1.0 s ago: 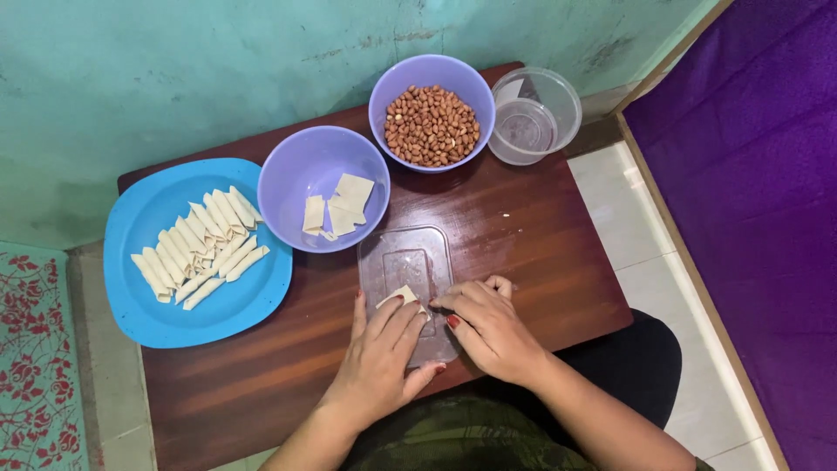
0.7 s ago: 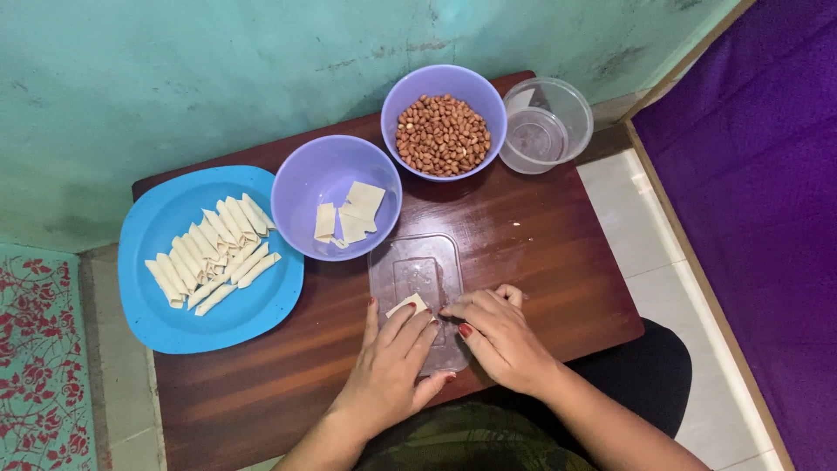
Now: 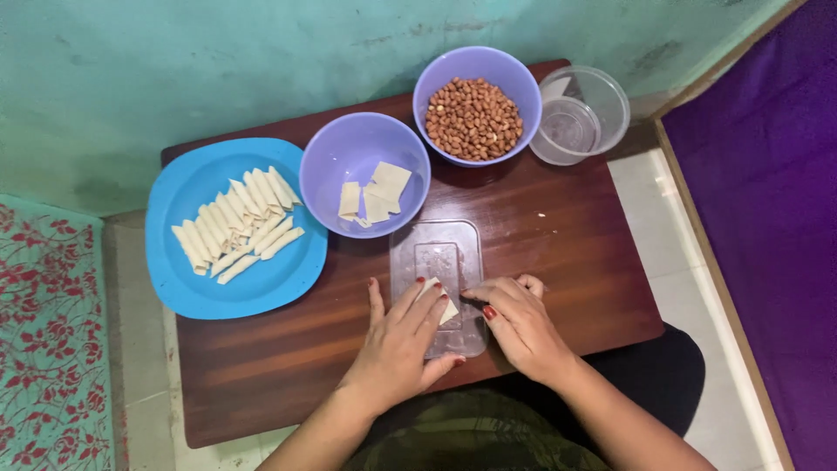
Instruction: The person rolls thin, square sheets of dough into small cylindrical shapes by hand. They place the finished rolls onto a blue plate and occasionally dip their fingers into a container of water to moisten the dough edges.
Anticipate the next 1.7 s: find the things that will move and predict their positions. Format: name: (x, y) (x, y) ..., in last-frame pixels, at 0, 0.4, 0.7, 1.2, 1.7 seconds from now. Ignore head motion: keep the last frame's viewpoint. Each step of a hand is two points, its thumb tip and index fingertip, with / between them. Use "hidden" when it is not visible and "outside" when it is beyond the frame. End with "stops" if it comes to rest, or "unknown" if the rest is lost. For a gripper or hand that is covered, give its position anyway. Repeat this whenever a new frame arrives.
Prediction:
left hand: (461, 358)/(446, 298) (460, 355)/(445, 297) (460, 354)/(446, 293) (434, 321)/(421, 284) (432, 311)/(421, 286)
right hand: (491, 314)/(466, 296) (489, 311)/(466, 295) (493, 309)/(467, 295) (515, 150)/(508, 126) (486, 100)/(481, 90)

